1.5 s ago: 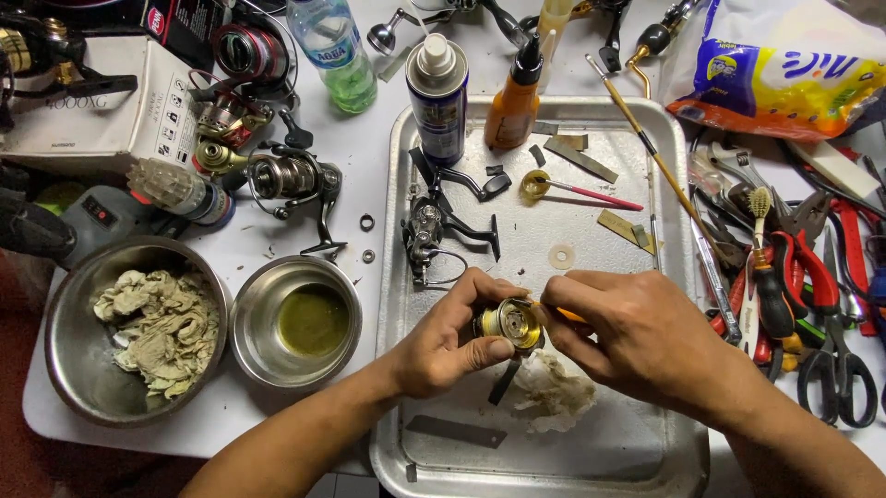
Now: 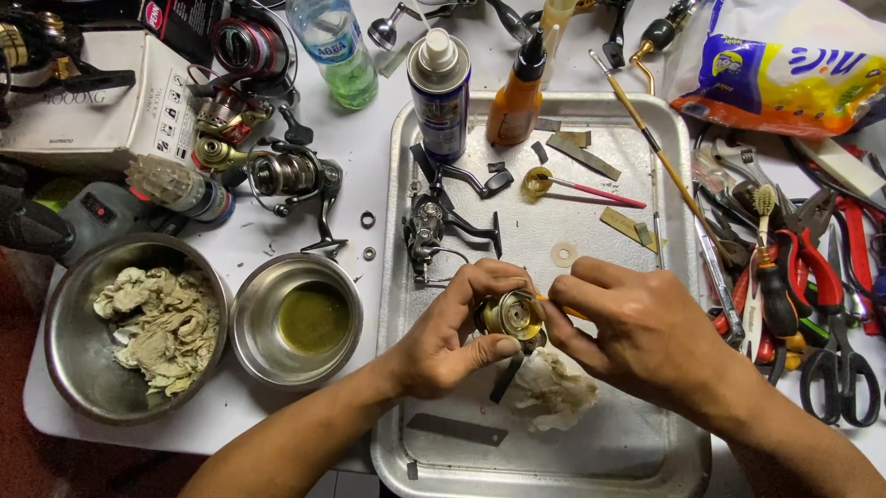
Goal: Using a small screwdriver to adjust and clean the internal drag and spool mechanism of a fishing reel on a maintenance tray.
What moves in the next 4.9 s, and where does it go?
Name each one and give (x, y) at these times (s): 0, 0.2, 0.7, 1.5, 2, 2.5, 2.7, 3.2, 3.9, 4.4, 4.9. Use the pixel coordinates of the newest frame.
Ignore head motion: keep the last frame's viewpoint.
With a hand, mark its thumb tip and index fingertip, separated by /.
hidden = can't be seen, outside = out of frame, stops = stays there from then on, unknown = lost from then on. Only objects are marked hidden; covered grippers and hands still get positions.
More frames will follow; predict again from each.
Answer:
small orange-handled screwdriver: (568, 310) (562, 309) (554, 309) (552, 305) (551, 306) (548, 314) (548, 314) (557, 301) (566, 295) (556, 299) (556, 298)
left hand: (510, 342)/(513, 291) (513, 344)/(511, 291) (512, 345)/(511, 293) (511, 344)/(512, 291) (508, 342)/(513, 294) (508, 344)/(521, 293) (507, 346)/(520, 295) (494, 322)/(523, 278) (491, 303)/(517, 282) stops
right hand: (545, 306)/(568, 315) (540, 312)/(559, 316) (536, 316)/(535, 305) (540, 313)/(564, 317) (537, 312)/(562, 316) (533, 320)/(548, 310) (533, 321)/(558, 319) (554, 309)/(576, 310) (544, 303)/(566, 295) (546, 305)/(576, 306) (547, 302)/(576, 306)

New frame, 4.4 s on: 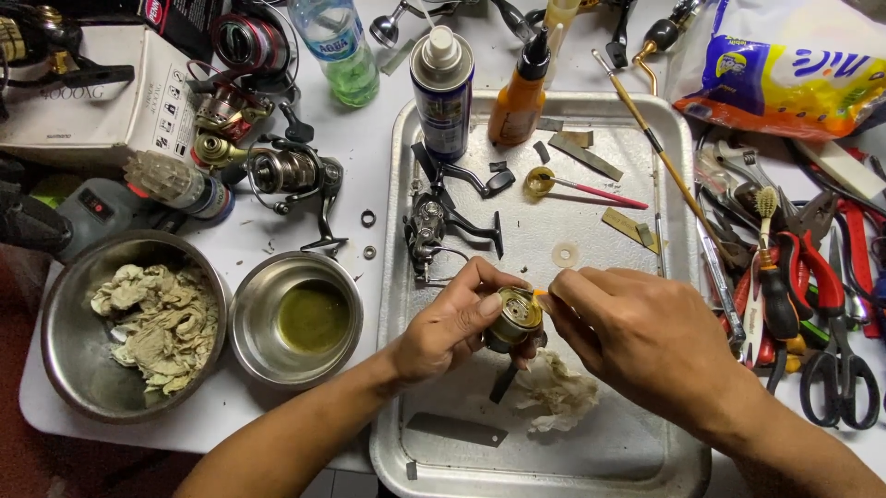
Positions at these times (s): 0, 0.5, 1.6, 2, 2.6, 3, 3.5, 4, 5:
gold fishing reel spool: (514, 317) (513, 316) (512, 316) (514, 318) (517, 331) (517, 326) (521, 327) (509, 314) (496, 307)
small orange-handled screwdriver: (558, 300) (558, 299) (556, 298) (557, 301) (549, 308) (553, 305) (556, 315) (558, 318) (580, 314)
left hand: (496, 303)/(518, 294) (496, 303)/(516, 294) (494, 299)/(517, 295) (492, 304)/(517, 296) (497, 309)/(530, 301) (494, 312)/(524, 298) (499, 328)/(527, 301) (507, 339)/(503, 293) (510, 338)/(505, 278)
right hand: (547, 306)/(577, 307) (549, 303)/(577, 307) (542, 301)/(572, 305) (552, 302)/(577, 306) (543, 312)/(576, 321) (551, 306)/(577, 310) (547, 315)/(573, 319) (535, 324)/(551, 313) (558, 320)/(569, 315)

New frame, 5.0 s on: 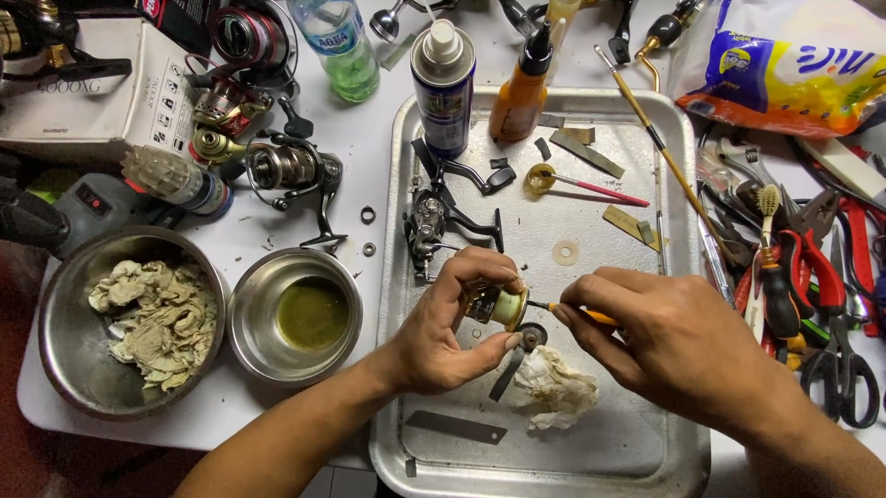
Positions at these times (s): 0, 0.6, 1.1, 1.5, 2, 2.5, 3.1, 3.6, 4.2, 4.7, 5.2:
small orange-handled screwdriver: (581, 313) (576, 320) (572, 314) (572, 321) (572, 315) (579, 320) (584, 320) (583, 321) (571, 330) stops
left hand: (510, 336)/(506, 276) (513, 335)/(509, 288) (515, 333)/(509, 294) (516, 331)/(511, 295) (520, 331)/(511, 295) (518, 333)/(509, 297) (516, 339)/(508, 291) (517, 352)/(505, 293) (514, 343)/(502, 292) (513, 339)/(500, 292) (468, 279)/(503, 282)
right hand: (559, 318)/(570, 314) (556, 329)/(573, 325) (556, 320)/(577, 321) (552, 327)/(578, 328) (555, 319)/(582, 324) (556, 326)/(579, 327) (564, 323)/(577, 325) (561, 329)/(579, 330) (552, 335)/(581, 336) (551, 333)/(573, 331) (551, 334)/(566, 332)

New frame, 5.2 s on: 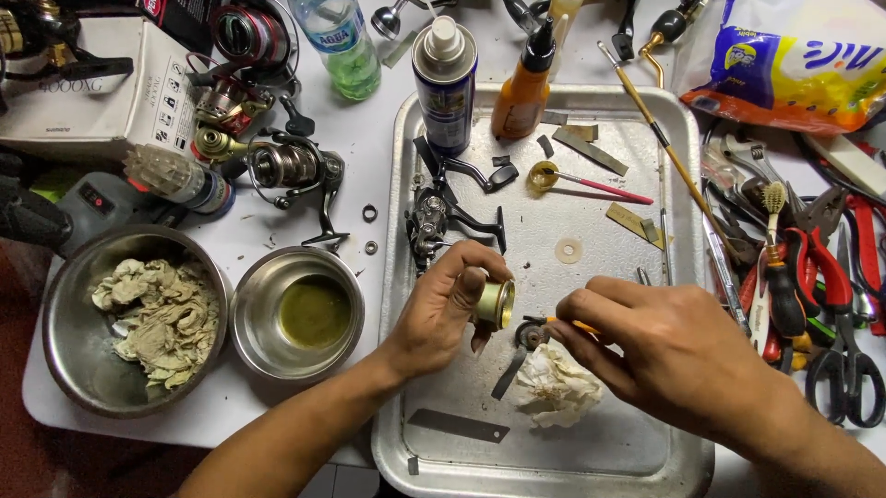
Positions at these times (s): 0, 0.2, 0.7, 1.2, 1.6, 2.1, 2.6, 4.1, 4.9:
gold fishing reel spool: (491, 303) (488, 301) (496, 312) (495, 318) (493, 321) (490, 324) (496, 323) (487, 323) (488, 327)
small orange-handled screwdriver: (574, 325) (557, 328) (559, 343) stops
left hand: (470, 277)/(505, 280) (501, 308)/(507, 280) (530, 354)/(522, 292) (526, 352)/(528, 301) (527, 347)/(523, 303) (526, 348)/(520, 318) (529, 353)/(526, 309) (527, 354)/(517, 310) (527, 354)/(516, 318)
right hand: (554, 332)/(569, 330) (541, 336)/(559, 332) (545, 349)/(576, 347) (550, 360)/(577, 352) (551, 358)/(578, 353) (548, 359)/(577, 356) (551, 361)/(581, 355) (543, 353)/(575, 354) (543, 360)/(577, 363)

